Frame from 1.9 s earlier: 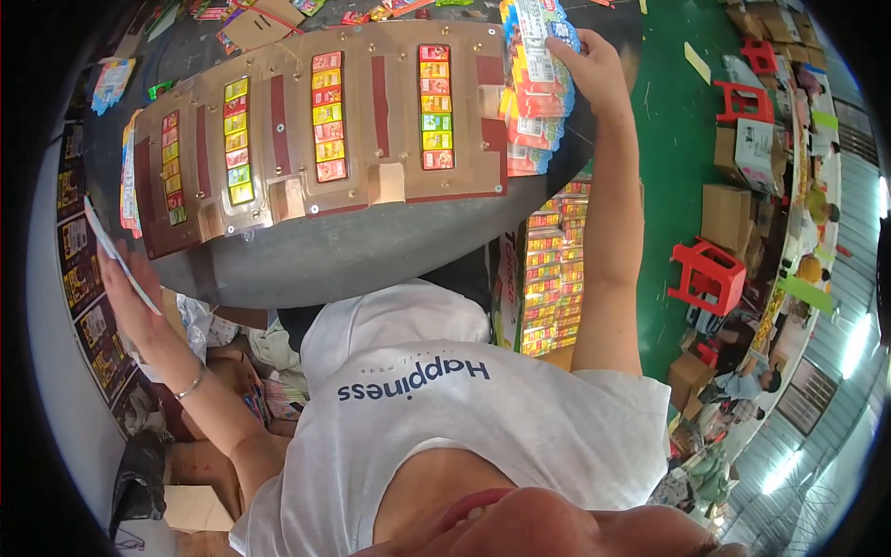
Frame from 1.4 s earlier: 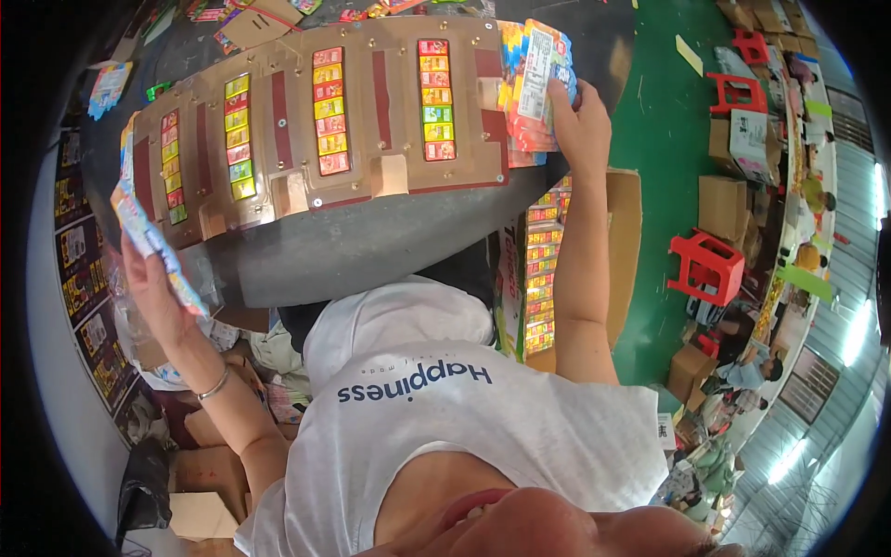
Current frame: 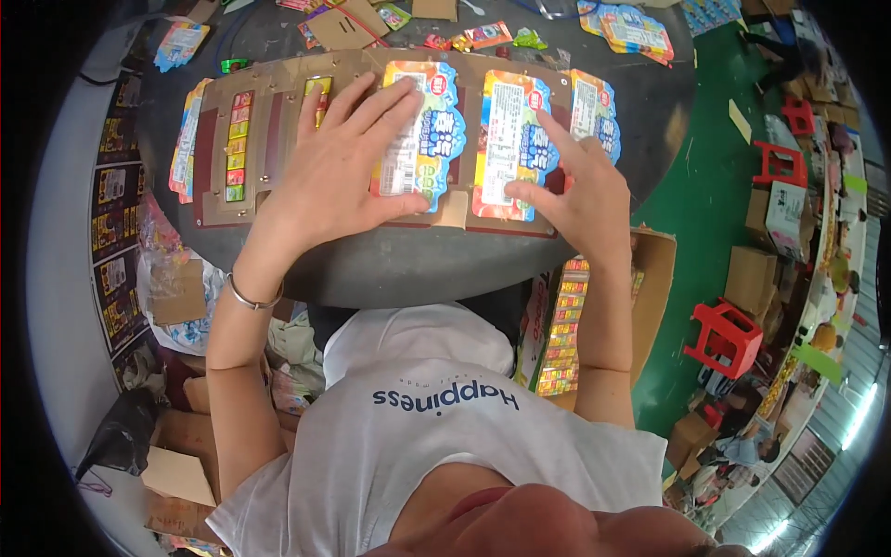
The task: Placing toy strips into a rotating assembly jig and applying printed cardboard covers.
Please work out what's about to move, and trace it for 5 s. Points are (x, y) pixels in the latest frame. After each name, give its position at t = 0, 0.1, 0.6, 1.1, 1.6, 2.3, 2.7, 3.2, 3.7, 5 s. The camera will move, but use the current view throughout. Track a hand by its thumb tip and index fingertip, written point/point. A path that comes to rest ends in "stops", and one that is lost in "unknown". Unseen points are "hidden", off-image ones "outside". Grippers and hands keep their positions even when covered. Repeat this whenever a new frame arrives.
round black turntable with jigs: (411, 91) (411, 91) (411, 91) (411, 91) (411, 91) (411, 91) (411, 91) (411, 91) (410, 82) (384, 112)
printed cardboard cover: (188, 139) (188, 139) (188, 139) (188, 139) (188, 139) (131, 174) (240, 155) (223, 149) (223, 149) hidden
printed cardboard cover: (594, 118) (594, 118) (594, 118) (594, 118) (594, 118) (630, 132) (309, 144) (294, 143) (294, 143) hidden
left hand: (417, 195)/(416, 102) (418, 201)/(420, 98) (396, 232)/(386, 145) (241, 254)/(261, 167) (157, 165)/(151, 154) (150, 153)/(145, 122) (254, 157)/(237, 113) (238, 212)/(199, 136) (277, 295)/(286, 268) (174, 152)/(162, 126)
right hand: (512, 193)/(546, 121) (512, 198)/(548, 129) (555, 191)/(593, 138) (768, 186)/(758, 162) (619, 145)/(633, 131) (660, 155)/(683, 137) (345, 143)/(350, 92) (379, 145)/(454, 39) (671, 135)/(660, 132) (577, 294)/(559, 289)

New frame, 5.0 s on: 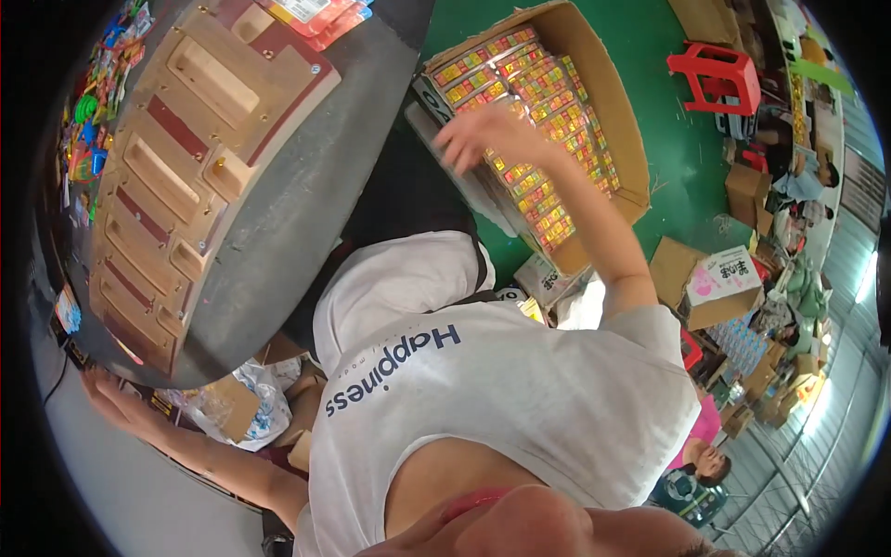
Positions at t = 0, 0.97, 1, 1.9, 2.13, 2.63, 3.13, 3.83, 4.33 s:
round black turntable with jigs: (209, 153) (190, 122) stops
colorful toy strip: hidden hidden hidden (231, 191) (170, 148) (185, 101) stops
colorful toy strip: hidden hidden hidden (205, 231) (132, 245) (132, 260) (169, 239) (151, 187) (116, 219)
colorful toy strip: hidden hidden hidden (277, 165) (203, 176) (203, 197) (257, 166) (182, 219) (195, 183)
colorful toy strip: hidden hidden hidden (209, 230) (133, 259) (131, 286) (171, 260) (132, 328) (133, 316)
left hand: (107, 382)/(93, 375) (387, 284)/(378, 250) (388, 281)/(378, 248) (252, 219)/(242, 181) (137, 230)/(146, 193) (150, 275)/(144, 234) (197, 263)/(183, 216) (136, 322)/(129, 288) (122, 316)/(130, 286)
right hand: (459, 134)/(439, 145) (498, 125)/(489, 111) (500, 126)/(491, 113) (250, 176)/(259, 171) (170, 132)/(181, 127) outside (673, 85)/(662, 60) (155, 171)/(168, 155) (126, 278)/(143, 265)

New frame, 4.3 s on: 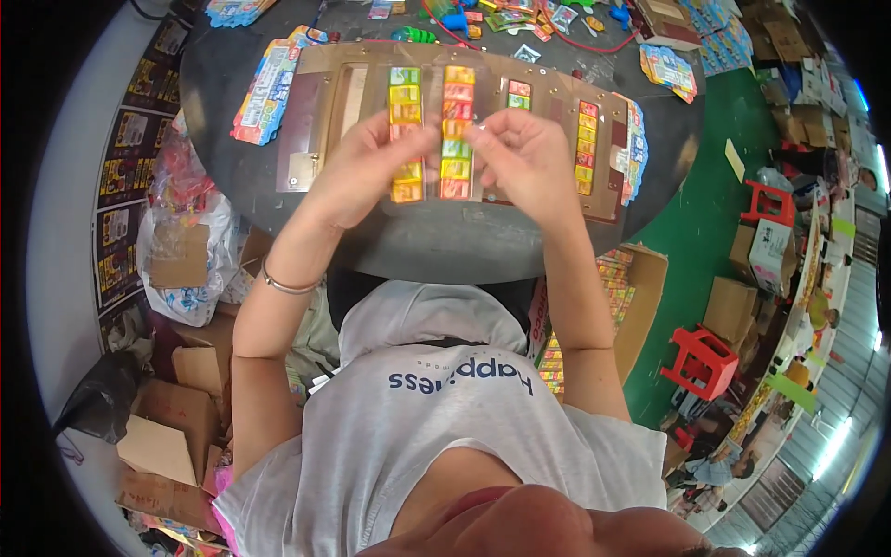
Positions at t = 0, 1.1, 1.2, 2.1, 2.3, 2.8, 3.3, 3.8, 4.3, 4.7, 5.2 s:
round black turntable with jigs: (445, 77) (445, 77) (445, 77) (445, 77) (445, 77) (445, 77) (445, 77) (445, 77) (459, 117) (412, 125) (388, 124)
colorful toy strip: (457, 132) (384, 126) (384, 126) (384, 126) (384, 126) (384, 126) (384, 126) hidden hidden hidden hidden
colorful toy strip: (405, 134) (346, 112) (346, 112) (346, 112) (346, 112) (346, 112) (346, 112) hidden hidden hidden hidden
printed cardboard cover: (265, 92) (253, 77) (246, 78) (543, 135) (534, 120) (534, 120) (534, 120) (534, 120) (534, 120) (534, 120) hidden
printed cardboard cover: (633, 150) (627, 146) (627, 142) (600, 150) (599, 146) (599, 146) (599, 146) (599, 146) (599, 146) (599, 146) hidden
printed cardboard cover: hidden hidden hidden (353, 61) (353, 61) (235, 66) (239, 87) (350, 110) (427, 88) (427, 88) hidden
printed cardboard cover: hidden hidden hidden (653, 146) (653, 146) (636, 135) (476, 132) (446, 120) (446, 120) (446, 120) hidden
left hand: (421, 125)/(434, 124) (238, 83)/(221, 70) (232, 83)/(216, 72) (527, 175)/(532, 103) (365, 56)/(342, 28) (226, 90)/(203, 77) (236, 78)/(235, 38) (358, 149)/(357, 84) (342, 325)/(355, 322) (225, 203)/(237, 194) (224, 196)/(241, 190)
right hand: (468, 131)/(472, 143) (632, 149)/(653, 138) (632, 148)/(654, 138) (581, 183)/(615, 134) (660, 163)/(676, 153) (611, 153)/(652, 138) (509, 150)/(511, 99) (433, 167)/(468, 93) (705, 169)/(725, 183) (636, 206)/(626, 205) (612, 286)/(622, 271)

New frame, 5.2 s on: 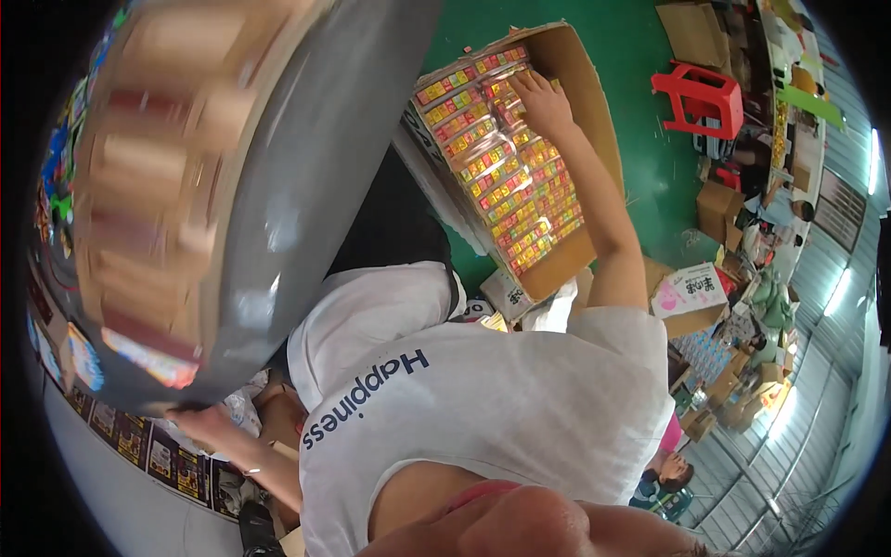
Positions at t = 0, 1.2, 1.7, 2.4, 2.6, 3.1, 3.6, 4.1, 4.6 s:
round black turntable with jigs: (195, 181) (132, 168) stops
colorful toy strip: hidden (509, 119) (204, 265) (157, 176) (157, 176) (157, 176) (157, 176) (157, 176) hidden
colorful toy strip: hidden (502, 122) (175, 309) (122, 281) (134, 242) (123, 256) (123, 256) (123, 256) hidden
colorful toy strip: hidden (498, 124) (168, 318) (118, 334) (104, 370) (109, 346) (104, 330) stops
colorful toy strip: hidden (493, 125) (156, 339) (107, 362) (102, 406) (107, 385) (92, 377) (99, 377) (99, 377)
printed cardboard cover: hidden hidden (98, 386) (98, 386) (98, 386) (98, 386) (98, 386) (93, 361) (112, 265)
printed cardboard cover: hidden hidden (236, 21) (236, 21) (236, 21) (236, 21) (262, 3) outside (180, 142)
left hand: (163, 404)/(167, 381) (475, 290)/(436, 174) (226, 316)/(212, 289) (131, 344)/(116, 291) (111, 384)/(100, 339) (96, 369)/(112, 336) (103, 363)/(92, 359) (92, 358)/(78, 372) (114, 247)/(79, 233)
right hand: (517, 98)/(515, 74) (520, 161)/(484, 128) (210, 265)/(227, 253) (115, 277)/(131, 267) (124, 233)/(141, 217) (106, 345)/(121, 333) (100, 182)/(118, 119) (289, 7)/outside (201, 133)/(185, 81)

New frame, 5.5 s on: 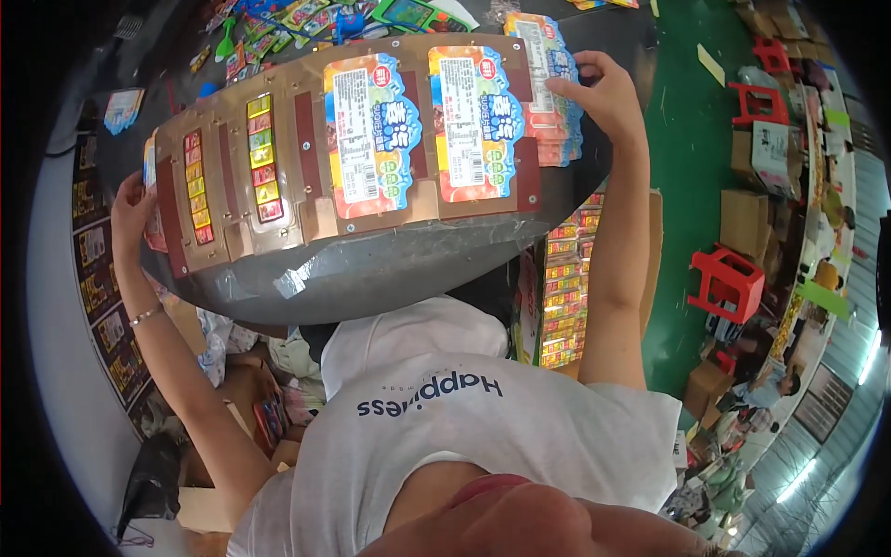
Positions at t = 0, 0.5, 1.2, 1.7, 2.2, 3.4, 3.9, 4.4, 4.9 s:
round black turntable with jigs: (362, 91) (362, 91) (362, 91) (372, 114) (339, 136) (341, 138) (344, 91) stops
printed cardboard cover: (150, 188) (110, 203) (223, 171) (199, 170) (199, 170) hidden hidden hidden hidden
printed cardboard cover: (543, 81) (626, 79) (310, 140) (274, 148) (274, 148) hidden hidden hidden hidden
colorful toy strip: hidden hidden hidden hidden hidden hidden (621, 240) (516, 251) (477, 116)
colorful toy strip: hidden hidden hidden hidden hidden hidden hidden (488, 247) (352, 146)
colorful toy strip: hidden hidden hidden hidden hidden hidden hidden (475, 237) (326, 150)
colorful toy strip: hidden hidden hidden hidden hidden hidden hidden (465, 250) (291, 162)
left hand: (152, 187)/(142, 174) (107, 189)/(93, 167) (222, 193)/(195, 132) (285, 386)/(297, 370) (182, 287)/(198, 265) (126, 264)/(127, 254) (453, 416)/(496, 361) (518, 283)/(522, 240) (347, 158)/(359, 140)
right hand: (558, 79)/(583, 59) (636, 100)/(670, 78) (308, 155)/(300, 109) (643, 60)/(633, 62) (482, 297)/(467, 276) (596, 250)/(595, 234) (627, 254)/(624, 241) (529, 247)/(543, 207) (487, 106)/(503, 112)

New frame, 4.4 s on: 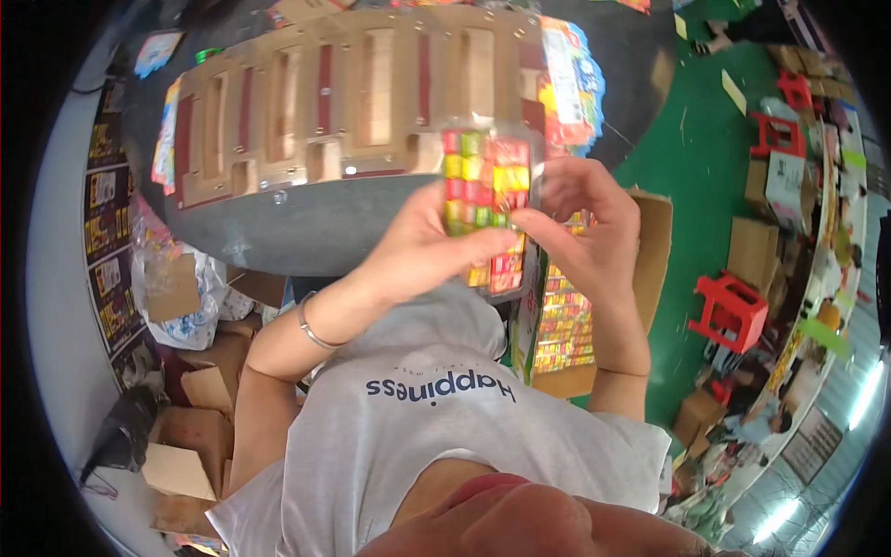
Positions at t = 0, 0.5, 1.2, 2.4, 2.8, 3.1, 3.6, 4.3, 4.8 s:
colorful toy strip: (510, 209) (482, 82) (468, 83) (468, 83) (468, 83) hidden hidden hidden hidden
colorful toy strip: (480, 202) (356, 90) (378, 87) (368, 85) (368, 85) (368, 85) hidden hidden hidden
colorful toy strip: (469, 195) (331, 98) (285, 103) (275, 107) stops
colorful toy strip: (454, 192) (297, 94) (231, 116) (205, 119) stops
printed cardboard cover: (167, 134) (167, 134) (167, 134) (174, 122) (149, 145) (313, 93) (381, 83) (370, 71) (370, 71)
printed cardboard cover: (571, 81) (571, 81) (571, 81) (565, 77) (582, 65) (498, 87) (483, 80) stops
printed cardboard cover: hidden hidden hidden hidden hidden (168, 115) (168, 115) (164, 131) (142, 140)
printed cardboard cover: hidden hidden hidden hidden hidden (557, 39) (557, 39) (571, 75) (542, 63)
left hand: (509, 239)/(516, 197) (348, 95)/(363, 86) (266, 114)/(278, 93) (169, 126)/(158, 121) (146, 134)/(133, 125) (301, 69)/(284, 31) (386, 123)/(373, 40) (166, 136)/(158, 130) (145, 130)/(136, 103)
right hand: (524, 208)/(540, 165) (491, 71)/(508, 81) (393, 69)/(418, 79) (591, 78)/(610, 63) (604, 85)/(629, 69) (530, 101)/(544, 49) (499, 100)/(517, 45) (569, 90)/(595, 69) (537, 85)/(552, 48)

